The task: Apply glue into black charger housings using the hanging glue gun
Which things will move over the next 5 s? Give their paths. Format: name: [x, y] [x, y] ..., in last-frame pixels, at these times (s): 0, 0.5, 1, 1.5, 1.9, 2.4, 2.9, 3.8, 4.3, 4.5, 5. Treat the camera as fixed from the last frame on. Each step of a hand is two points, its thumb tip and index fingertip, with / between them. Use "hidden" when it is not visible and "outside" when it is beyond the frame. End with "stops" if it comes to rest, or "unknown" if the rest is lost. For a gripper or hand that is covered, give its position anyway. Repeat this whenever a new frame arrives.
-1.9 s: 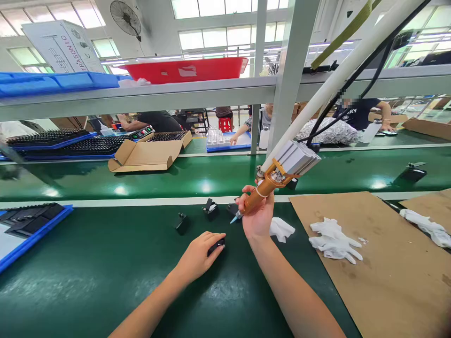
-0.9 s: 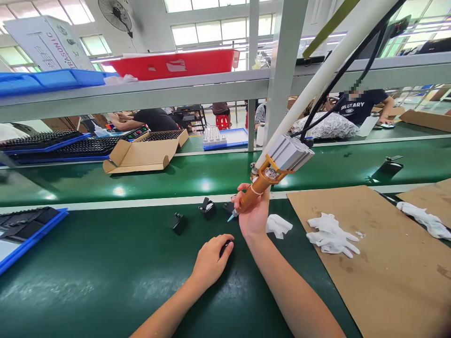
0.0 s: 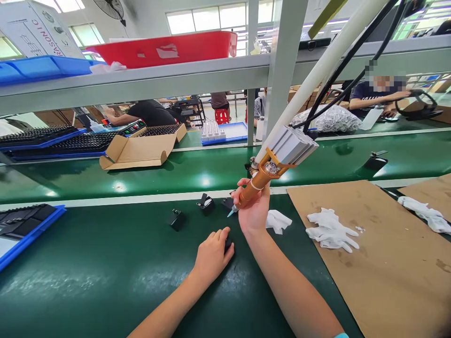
black charger housing: [228, 244] [210, 248] [199, 249] [195, 248] [186, 236] hidden hidden [169, 216] stops
black charger housing: [249, 169] [249, 169] [249, 169] [249, 169] [249, 169] [249, 169] [189, 173] [211, 243] [209, 233] [204, 230] [202, 231]
left hand: [229, 242]/[231, 231] [208, 227]/[220, 222] [195, 231]/[209, 222] [192, 228]/[207, 225] [198, 232]/[195, 225] [181, 212]/[180, 210] [203, 173]/[194, 166] [215, 251]/[228, 224] [220, 239]/[221, 227] [215, 234]/[214, 221] [213, 236]/[212, 223]
right hand: [267, 180]/[247, 183] [270, 181]/[253, 178] [271, 180]/[253, 177] [270, 181]/[252, 177] [272, 181]/[252, 177] [270, 181]/[252, 176] [267, 182]/[250, 175] [249, 182]/[253, 176] [234, 196]/[234, 185] [234, 197]/[235, 186] [236, 197]/[234, 197]

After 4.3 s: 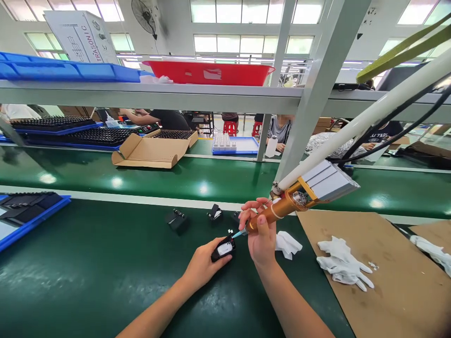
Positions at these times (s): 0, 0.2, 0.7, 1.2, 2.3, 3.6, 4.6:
black charger housing: [223, 249] [218, 243] [216, 245] [217, 246] [221, 253] [251, 256] [240, 248]
left hand: [229, 256]/[230, 242] [226, 250]/[225, 235] [224, 252]/[224, 238] [227, 252]/[226, 240] [224, 261]/[225, 242] [232, 260]/[235, 246] [209, 235]/[216, 229]
right hand: [260, 214]/[258, 203] [261, 215]/[260, 203] [262, 216]/[260, 215] [267, 221]/[262, 207] [272, 219]/[266, 205] [272, 209]/[268, 203] [274, 209]/[271, 201]

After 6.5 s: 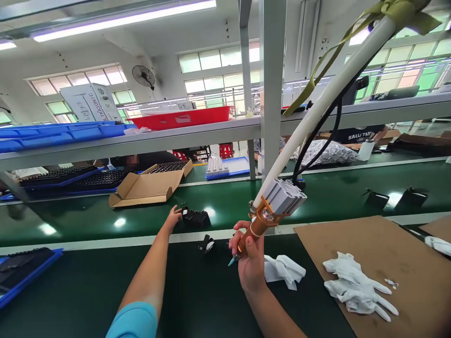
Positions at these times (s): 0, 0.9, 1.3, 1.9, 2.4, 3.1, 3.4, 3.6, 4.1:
orange hanging glue gun: [262, 219] [267, 219] [272, 214] [270, 215] [276, 225] [302, 281] [301, 286] [300, 287] [297, 281]
black charger housing: [182, 213] [165, 208] [209, 309] [211, 301] [213, 305] outside outside outside outside
left hand: [184, 209]/[183, 207] [176, 215]/[160, 197] [213, 329]/[228, 270] [224, 287]/[227, 274] [229, 318]/[231, 290] outside/[227, 328] outside/[229, 334] outside/[227, 333] outside/[227, 327]
right hand: [249, 235]/[246, 224] [252, 231]/[249, 225] [254, 229]/[255, 217] [252, 232]/[253, 220] [255, 244]/[252, 228] [287, 315]/[258, 277] [287, 329]/[255, 285] [287, 330]/[256, 302] [288, 322]/[257, 276]

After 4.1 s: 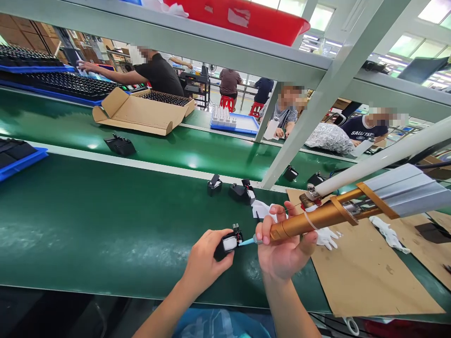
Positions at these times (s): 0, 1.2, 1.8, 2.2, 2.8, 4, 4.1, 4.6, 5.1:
black charger housing: [228, 244] [224, 250] [232, 248] [235, 250] [233, 255] [188, 207] [185, 204] stops
black charger housing: [290, 174] [290, 174] [290, 174] [290, 174] [290, 174] [290, 174] [290, 174] [225, 152] [234, 157]
black charger housing: [316, 179] [316, 179] [316, 179] [316, 179] [316, 179] [316, 179] [316, 179] [316, 179] [257, 153]
left hand: [229, 251]/[234, 234] [226, 261]/[230, 236] [228, 252]/[246, 234] [235, 254]/[246, 237] [237, 253]/[239, 247] [197, 188]/[192, 177] [204, 174]/[197, 163] [218, 158]/[215, 155] [231, 166]/[226, 149]
right hand: [316, 231]/[287, 205] [322, 228]/[294, 203] [320, 227]/[297, 207] [319, 226]/[298, 208] [318, 226]/[299, 208] [311, 221]/[306, 207] [313, 223]/[306, 208] [318, 223]/[306, 209] [317, 223]/[305, 209]

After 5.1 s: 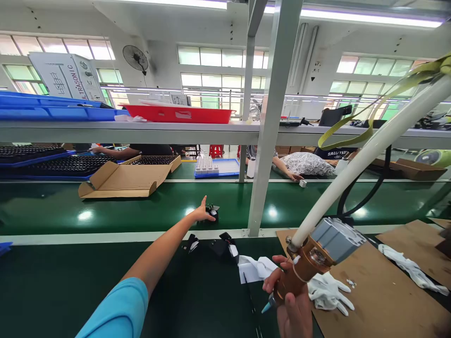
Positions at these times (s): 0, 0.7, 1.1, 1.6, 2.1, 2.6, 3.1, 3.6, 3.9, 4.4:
orange hanging glue gun: [307, 264] [305, 266] [305, 262] [307, 263] [284, 272] [275, 277] [277, 282] stops
black charger housing: [205, 213] [189, 212] [191, 276] outside outside outside outside outside outside outside
black charger housing: [213, 214] [195, 211] [208, 266] [226, 307] stops
left hand: [215, 217]/[209, 199] [197, 204]/[193, 198] [205, 278]/[210, 246] outside/[217, 287] outside/[198, 325] outside outside outside/[201, 336] outside/[210, 331] outside/[213, 326]
right hand: [292, 289]/[283, 266] [290, 289]/[282, 265] [291, 289]/[283, 267] [287, 292]/[281, 270] [265, 302]/[254, 271] [261, 313]/[237, 281] [262, 316]/[240, 286] [263, 316]/[240, 282] [259, 313]/[237, 278] [261, 317]/[236, 283]

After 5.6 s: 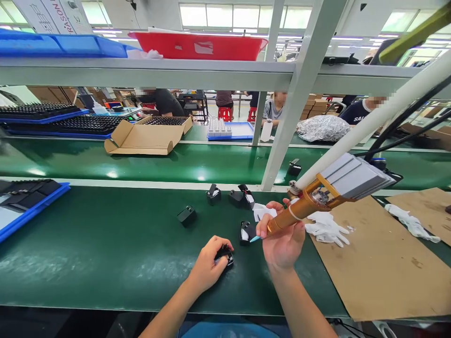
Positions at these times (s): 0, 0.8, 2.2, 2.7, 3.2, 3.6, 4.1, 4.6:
orange hanging glue gun: [309, 202] [307, 197] [314, 193] [312, 193] [310, 195] [307, 197] [304, 197] [311, 197]
black charger housing: [225, 257] [223, 263] [219, 258] [201, 225] [187, 216] hidden hidden hidden
black charger housing: [294, 169] [294, 169] [294, 169] [294, 169] [294, 169] [294, 169] [236, 159] [218, 246]
left hand: [222, 256]/[234, 249] [229, 261]/[231, 251] [212, 242]/[225, 231] [204, 226]/[204, 215] [190, 216]/[191, 208] [220, 174]/[210, 160] [231, 161]/[226, 154] [211, 259]/[230, 236]
right hand: [301, 219]/[283, 204] [293, 216]/[279, 202] [305, 210]/[295, 198] [303, 210]/[294, 200] [301, 210]/[291, 202] [301, 210]/[289, 198] [298, 210]/[283, 198] [301, 213]/[285, 203]

